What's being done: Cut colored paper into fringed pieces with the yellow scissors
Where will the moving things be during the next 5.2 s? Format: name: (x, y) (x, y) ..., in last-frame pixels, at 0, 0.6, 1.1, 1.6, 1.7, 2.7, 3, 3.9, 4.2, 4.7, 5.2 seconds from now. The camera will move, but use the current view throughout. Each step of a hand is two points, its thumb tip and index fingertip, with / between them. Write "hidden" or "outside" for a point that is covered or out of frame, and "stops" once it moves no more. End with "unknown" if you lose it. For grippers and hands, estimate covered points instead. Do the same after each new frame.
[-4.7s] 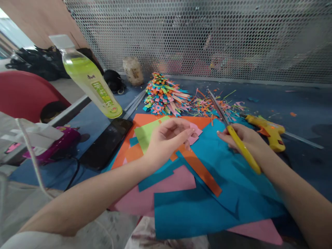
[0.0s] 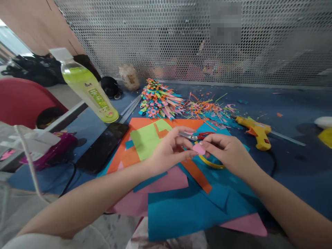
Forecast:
scissors with yellow and red handles: (200, 138) (200, 138) (200, 138) (200, 138) (200, 138) (205, 138) (212, 138) (207, 146) stops
small rounded pink paper piece: (199, 149) (199, 147) (196, 146) (194, 149) (195, 150) (180, 130) stops
left hand: (200, 154)/(194, 134) (199, 150)/(189, 130) (197, 147)/(191, 134) (199, 151)/(193, 134) (200, 152)/(192, 133) (183, 129)/(178, 123) (181, 127)/(177, 122) (183, 128)/(172, 124) stops
right hand: (199, 142)/(204, 154) (198, 144)/(202, 151) (196, 145)/(202, 149) (195, 146)/(200, 151) (195, 146)/(199, 151) (213, 147)/(212, 138) (204, 142)/(214, 138) (200, 152)/(207, 149) (201, 153)/(207, 149) (201, 155)/(207, 150) (201, 152)/(209, 150)

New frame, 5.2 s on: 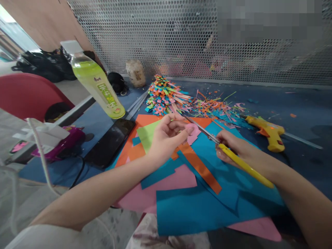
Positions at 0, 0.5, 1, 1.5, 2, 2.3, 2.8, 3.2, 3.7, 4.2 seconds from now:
scissors with yellow and red handles: (221, 145) (221, 145) (221, 145) (222, 144) (223, 143) (226, 136) (229, 128) (220, 138) (220, 140) (219, 143)
left hand: (196, 127)/(183, 123) (196, 127)/(184, 123) (195, 127)/(184, 121) (198, 128)/(182, 122) (197, 129)/(182, 121) (197, 129)/(183, 122) (191, 127)/(191, 124) (191, 124)/(189, 118) (193, 123)/(187, 116) (193, 124)/(184, 120)
right hand: (211, 152)/(219, 149) (211, 152)/(222, 149) (212, 152)/(223, 148) (214, 150)/(223, 148) (215, 150)/(224, 148) (217, 140)/(233, 137) (218, 131)/(231, 129) (212, 144)/(221, 141) (211, 146)/(219, 143) (211, 148)/(217, 146)

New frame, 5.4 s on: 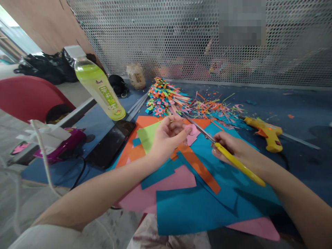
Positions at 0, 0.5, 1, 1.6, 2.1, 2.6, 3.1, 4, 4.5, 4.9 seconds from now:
scissors with yellow and red handles: (217, 145) (217, 144) (217, 145) (217, 145) (218, 144) (218, 145) (225, 130) (216, 132) stops
small rounded pink paper piece: (189, 128) (189, 128) (188, 128) (188, 128) (187, 128) (186, 128) (186, 126) (172, 121) (176, 125) (176, 125)
thin pink paper trimmings: hidden hidden hidden hidden hidden hidden (189, 137) (189, 137) (183, 134) (180, 134)
left hand: (195, 127)/(183, 122) (195, 128)/(182, 122) (195, 128)/(183, 122) (195, 128)/(182, 122) (193, 126)/(181, 122) (192, 126)/(181, 121) (191, 126)/(181, 120) (174, 118)/(173, 120) (179, 125)/(178, 126) (179, 126)/(178, 127)
right hand: (209, 150)/(214, 148) (209, 151)/(216, 149) (208, 151)/(216, 149) (207, 151)/(219, 149) (208, 151)/(220, 149) (208, 150)/(220, 149) (220, 135)/(235, 132) (177, 151)/(170, 137) (189, 148)/(178, 136) (186, 152)/(175, 140)

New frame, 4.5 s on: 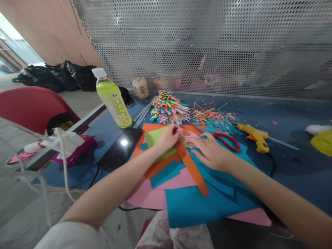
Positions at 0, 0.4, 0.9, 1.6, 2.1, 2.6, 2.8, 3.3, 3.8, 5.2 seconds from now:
thin pink paper trimmings: (186, 138) (184, 139) (187, 139) (187, 139) (188, 140) (190, 141) (189, 143) (191, 143) (191, 144) hidden
right hand: (191, 150)/(181, 140) (189, 154)/(178, 144) (194, 150)/(183, 143) (196, 152)/(185, 146) (200, 151)/(188, 147) (201, 150)/(188, 147) (198, 153)/(187, 149) (203, 153)/(190, 148) (201, 155)/(189, 149) unknown

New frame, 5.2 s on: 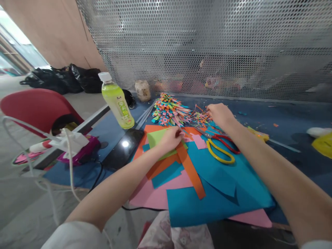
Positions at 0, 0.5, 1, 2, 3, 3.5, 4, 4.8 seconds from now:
scissors with yellow and red handles: (212, 139) (212, 139) (212, 139) (212, 139) (212, 139) (212, 139) (212, 140) (218, 133)
small rounded pink paper piece: (182, 133) (183, 133) (190, 134) (196, 138) (197, 138) (197, 139) (191, 138) (188, 129)
left hand: (184, 134)/(183, 136) (184, 134)/(184, 136) (191, 136)/(189, 132) (197, 138)/(195, 136) (200, 142)/(196, 136) (201, 141)/(195, 136) (194, 134)/(190, 133) (191, 129)/(188, 129)

